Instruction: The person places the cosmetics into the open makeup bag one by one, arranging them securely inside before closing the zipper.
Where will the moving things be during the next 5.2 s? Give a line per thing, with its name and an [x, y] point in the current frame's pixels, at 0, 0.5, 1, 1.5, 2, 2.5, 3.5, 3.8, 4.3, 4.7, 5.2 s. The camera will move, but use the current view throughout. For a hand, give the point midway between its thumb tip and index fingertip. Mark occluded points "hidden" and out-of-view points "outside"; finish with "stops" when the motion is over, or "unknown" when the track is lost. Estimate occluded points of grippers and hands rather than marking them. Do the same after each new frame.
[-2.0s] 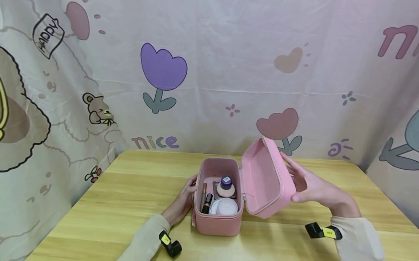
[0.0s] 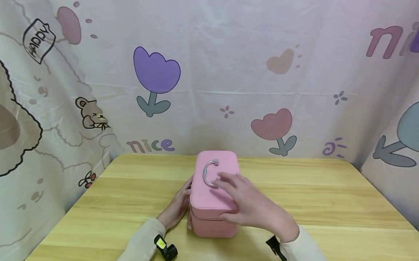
pink makeup case with silver handle: [214, 194] [216, 194] [222, 190] [234, 187] stops
left hand: [191, 184] [195, 181] [200, 176] [209, 160] [209, 173] [206, 180] [206, 182] [207, 183] [208, 183] [211, 186] [210, 188]
right hand: [214, 201] [240, 205] [238, 209] [244, 213] [245, 213] [240, 216] [224, 222] [225, 223] [220, 225] [213, 222] [216, 224]

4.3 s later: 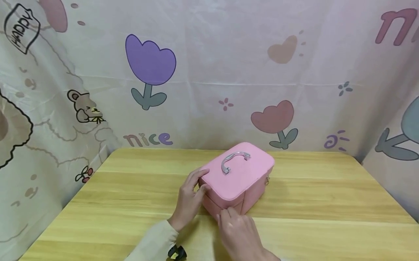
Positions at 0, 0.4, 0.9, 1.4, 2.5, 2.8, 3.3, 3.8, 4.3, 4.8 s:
pink makeup case with silver handle: [236, 182] [236, 182] [234, 183] [225, 185] [229, 183] stops
left hand: [206, 180] [208, 183] [208, 186] [207, 201] [218, 201] [223, 201] [225, 201] [226, 200] [218, 193] [204, 184]
right hand: [218, 223] [211, 221] [213, 223] [228, 223] [260, 211] [260, 212] [241, 223] [229, 226] [239, 226] [255, 222]

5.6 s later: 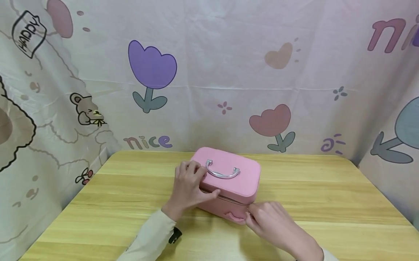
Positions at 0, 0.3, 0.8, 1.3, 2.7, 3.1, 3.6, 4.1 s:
left hand: [208, 185] [210, 188] [216, 186] [214, 186] [194, 179] [194, 180] [200, 186] [199, 186]
right hand: [249, 220] [241, 220] [234, 218] [231, 217] [250, 215] [251, 215] [246, 217] [225, 217]

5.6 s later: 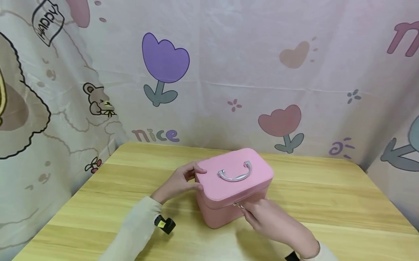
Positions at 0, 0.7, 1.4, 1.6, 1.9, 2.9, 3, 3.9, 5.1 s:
left hand: [200, 182] [208, 184] [213, 181] [212, 182] [211, 187] [219, 190] [220, 191] [210, 184] [213, 182]
right hand: [240, 215] [241, 221] [233, 230] [241, 228] [257, 225] [241, 232] [240, 232] [256, 228] [261, 211]

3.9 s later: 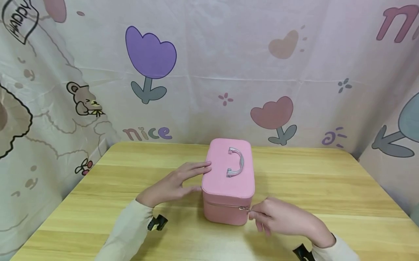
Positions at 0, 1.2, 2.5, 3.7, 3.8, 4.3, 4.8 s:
left hand: [202, 182] [205, 179] [206, 181] [208, 182] [209, 183] [212, 183] [204, 172]
right hand: [249, 223] [254, 206] [249, 209] [233, 220] [231, 221] [223, 221] [235, 225]

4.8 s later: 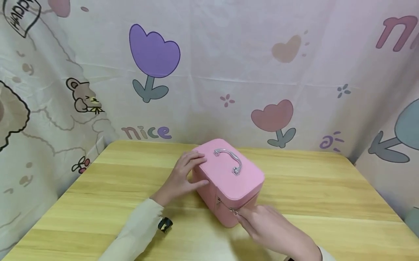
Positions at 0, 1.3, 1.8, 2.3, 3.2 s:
left hand: [206, 173] [206, 175] [189, 183] [205, 164] [184, 168]
right hand: [237, 226] [252, 216] [256, 166] [249, 181] [252, 158]

